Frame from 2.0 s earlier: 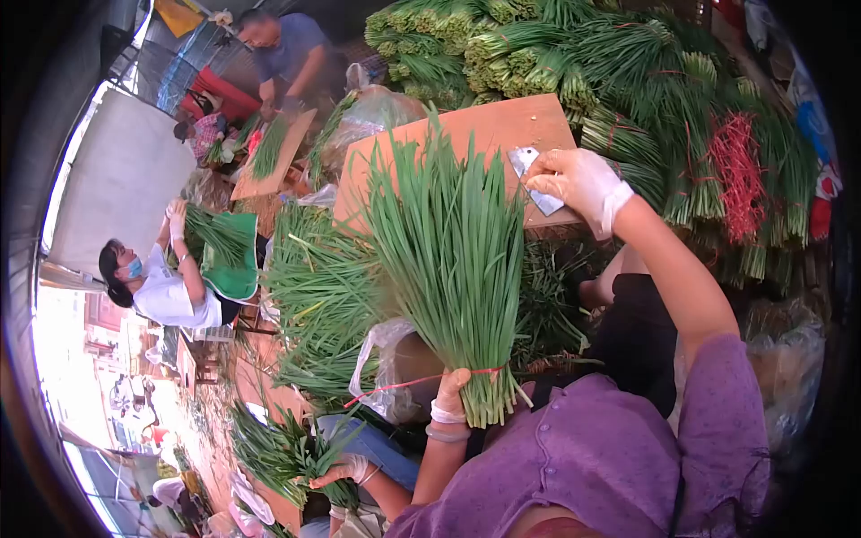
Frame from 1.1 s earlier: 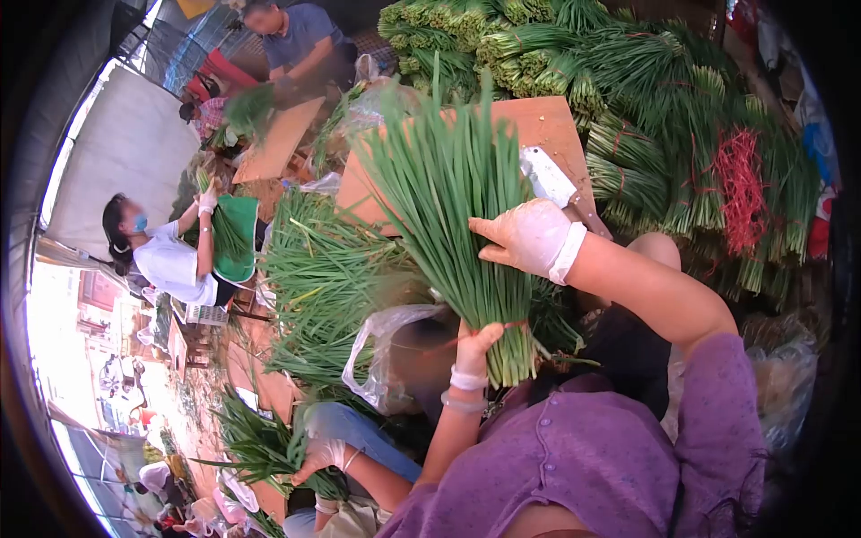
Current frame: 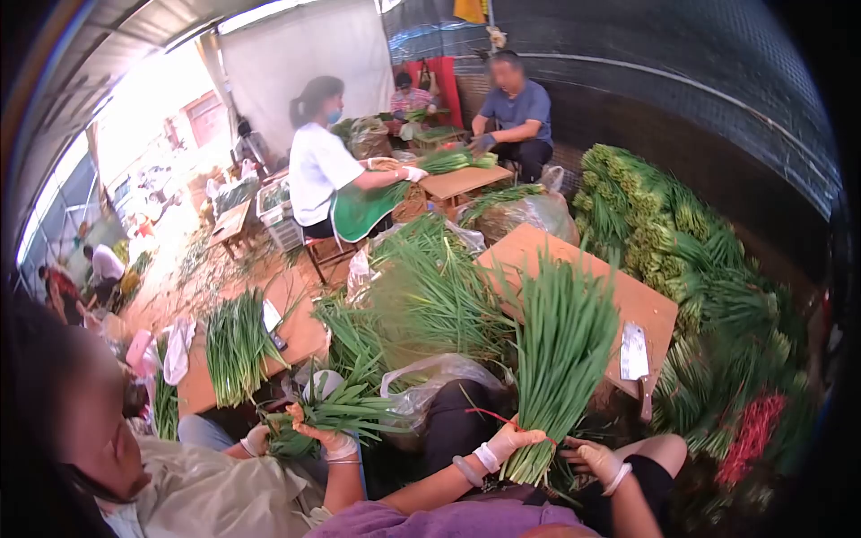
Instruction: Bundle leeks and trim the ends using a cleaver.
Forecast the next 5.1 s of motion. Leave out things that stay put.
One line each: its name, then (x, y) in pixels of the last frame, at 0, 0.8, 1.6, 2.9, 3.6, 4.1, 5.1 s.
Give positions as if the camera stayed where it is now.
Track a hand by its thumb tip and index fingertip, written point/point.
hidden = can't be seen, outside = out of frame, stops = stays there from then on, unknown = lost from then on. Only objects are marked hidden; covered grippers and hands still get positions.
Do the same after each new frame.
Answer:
leek bundle tied with red string: (558, 363) (539, 309) (550, 305) (555, 306) (561, 313) (553, 316) (545, 325)
left hand: (543, 436)/(544, 413) (439, 290)/(446, 281) (622, 321)/(619, 315) (595, 352)/(608, 305) (625, 338)/(641, 304) (612, 364)/(619, 337) (624, 360)/(622, 346)
right hand: (579, 447)/(570, 443) (545, 314)/(546, 289) (654, 375)/(653, 370) (645, 307)/(645, 304) (640, 391)/(651, 391) (657, 399)/(658, 393) (633, 396)/(642, 388)

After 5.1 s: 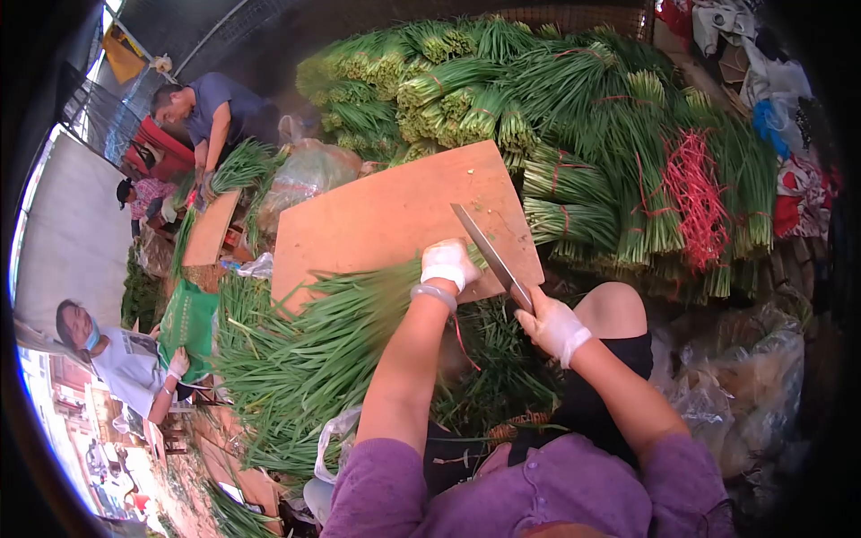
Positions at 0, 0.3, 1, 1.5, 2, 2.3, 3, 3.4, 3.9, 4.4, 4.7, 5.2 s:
leek bundle tied with red string: (363, 323) (359, 320) (359, 318) (354, 312) (268, 303) (369, 381) (673, 321) (806, 312) (773, 254) (606, 184) (591, 174) (591, 174)
cleaver with wooden handle: (495, 262) (491, 252) (480, 241) (483, 187) (456, 285) (446, 256) (453, 250) stops
left hand: (476, 270)/(463, 254) (477, 270)/(463, 257) (478, 287)/(456, 227) (428, 307)/(417, 256) (273, 328)/(221, 283) (336, 413)/(305, 351) (572, 445)/(577, 409) (477, 425)/(479, 393) (440, 409)/(438, 382) (425, 424)/(414, 400) (409, 426)/(399, 405) (313, 450)/(301, 439)
right hand: (518, 313)/(523, 288) (506, 294)/(508, 285) (512, 279)/(507, 275) (524, 196)/(520, 190) (527, 299)/(506, 280) (464, 321)/(449, 273) (662, 383)/(657, 353) (793, 342)/(801, 317) (797, 230)/(781, 202) (615, 190)/(599, 178) (622, 180)/(603, 170) (496, 256)/(472, 247)

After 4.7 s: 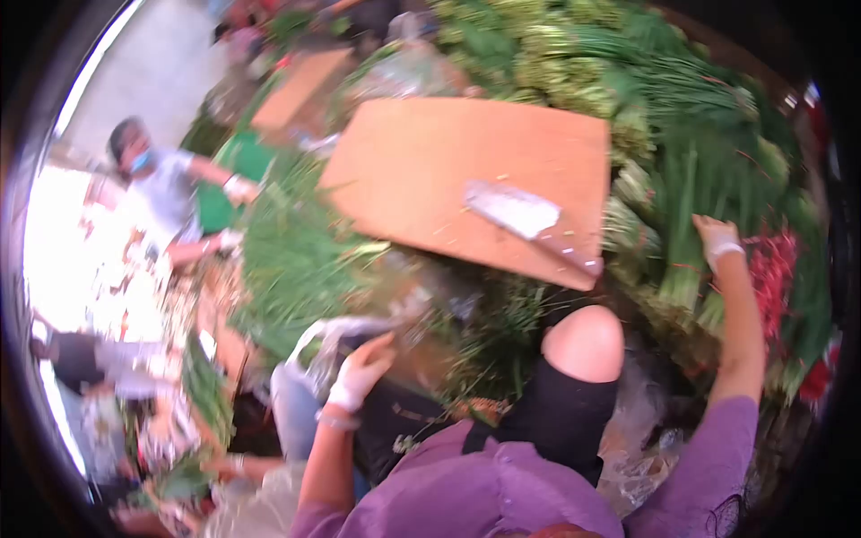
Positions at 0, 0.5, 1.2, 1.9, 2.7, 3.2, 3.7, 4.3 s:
untied bunch of leeks: hidden (322, 256) (322, 256) (318, 256) (330, 247) (313, 261) (310, 265) (311, 271)
left hand: (388, 362)/(390, 337) (290, 342)/(285, 327) (316, 345)/(316, 334) (335, 329)/(326, 313) (315, 291)/(354, 280) (327, 292)/(350, 290) (307, 304)/(337, 307) (311, 305)/(325, 298)
right hand: (711, 237)/(698, 215) (555, 244)/(536, 222) (342, 278)/(362, 264) (340, 302)/(351, 269) (323, 271)/(330, 273) (339, 321)/(320, 276) (110, 292)/(106, 268) (410, 273)/(412, 278)

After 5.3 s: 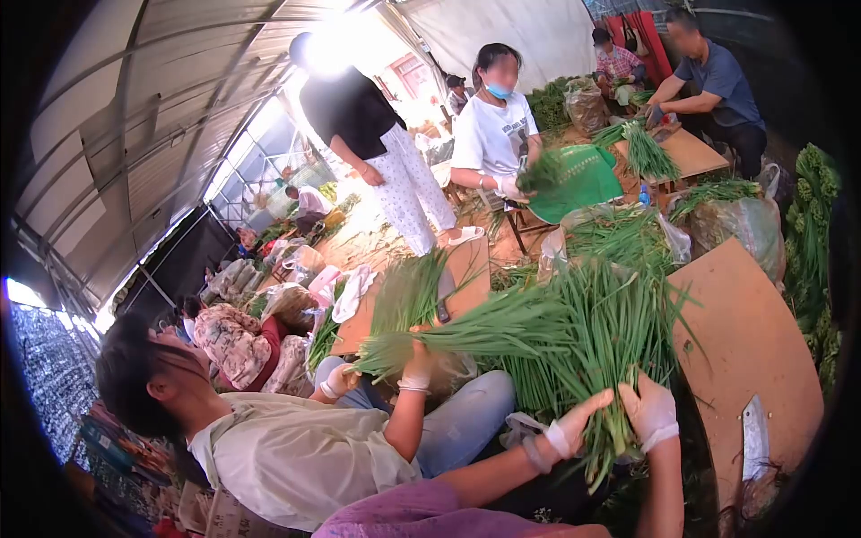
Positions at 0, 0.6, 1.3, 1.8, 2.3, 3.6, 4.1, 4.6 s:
untied bunch of leeks: (612, 350) (599, 368) (573, 379) (556, 384) (549, 399) (606, 398) (717, 410) (708, 414)
left hand: (608, 395)/(624, 403) (580, 388)/(597, 404) (550, 415)/(584, 411) (545, 409)/(578, 406) (524, 421)/(565, 414) (544, 500)/(576, 453) (700, 430)/(703, 439) (687, 426)/(704, 436)
right hand: (623, 387)/(633, 371) (596, 419)/(614, 401) (640, 111)/(633, 66) (460, 213)/(461, 181) (638, 433)/(638, 430) (590, 463)/(583, 434) (716, 425)/(712, 421) (744, 491)/(757, 482)

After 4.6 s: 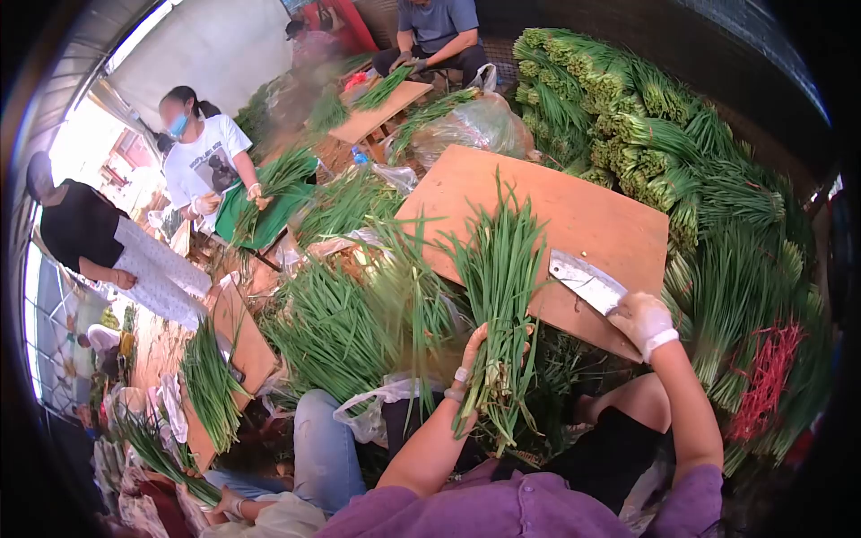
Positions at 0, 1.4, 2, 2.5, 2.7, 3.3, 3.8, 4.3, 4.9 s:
cleaver with wooden handle: (592, 286) (616, 247) stops
untied bunch of leeks: (502, 303) (532, 287) (524, 146) (530, 142) (532, 157) (514, 194) (447, 363) (377, 401) (391, 407)
left hand: (488, 325)/(517, 319) (539, 334)/(547, 324) (535, 197)/(530, 172) (516, 223)/(502, 188) (451, 280)/(442, 254) (510, 277)/(468, 195) (444, 363)/(469, 352) (316, 351)/(317, 344) (318, 366)/(318, 349)
right hand: (611, 325)/(620, 309) (555, 249)/(531, 246) (513, 176)/(521, 134) (514, 125)/(517, 100) (520, 144)/(521, 124) (494, 196)/(494, 169) (444, 296)/(422, 312) (495, 438)/(484, 442) (507, 410)/(508, 418)

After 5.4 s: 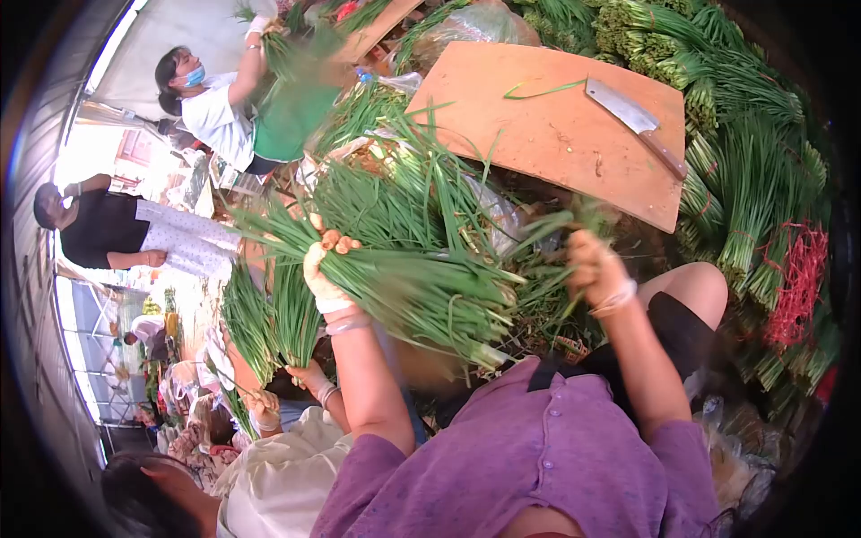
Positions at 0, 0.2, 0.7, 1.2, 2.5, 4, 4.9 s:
untied bunch of leeks: (397, 289) (398, 284) (415, 282) (413, 290) (403, 292) (384, 302) (482, 300)
left hand: (323, 250)/(323, 217) (324, 244)/(322, 216) (349, 242)/(347, 219) (323, 235)/(328, 202) (294, 267)/(293, 247) (271, 304)/(268, 274) (430, 276)/(429, 259)
right hand: (578, 242)/(578, 246) (544, 284)/(530, 257) (497, 309)/(490, 307) (506, 276)/(504, 265) (615, 246)/(604, 241) (717, 374)/(698, 394) (545, 306)/(543, 293)

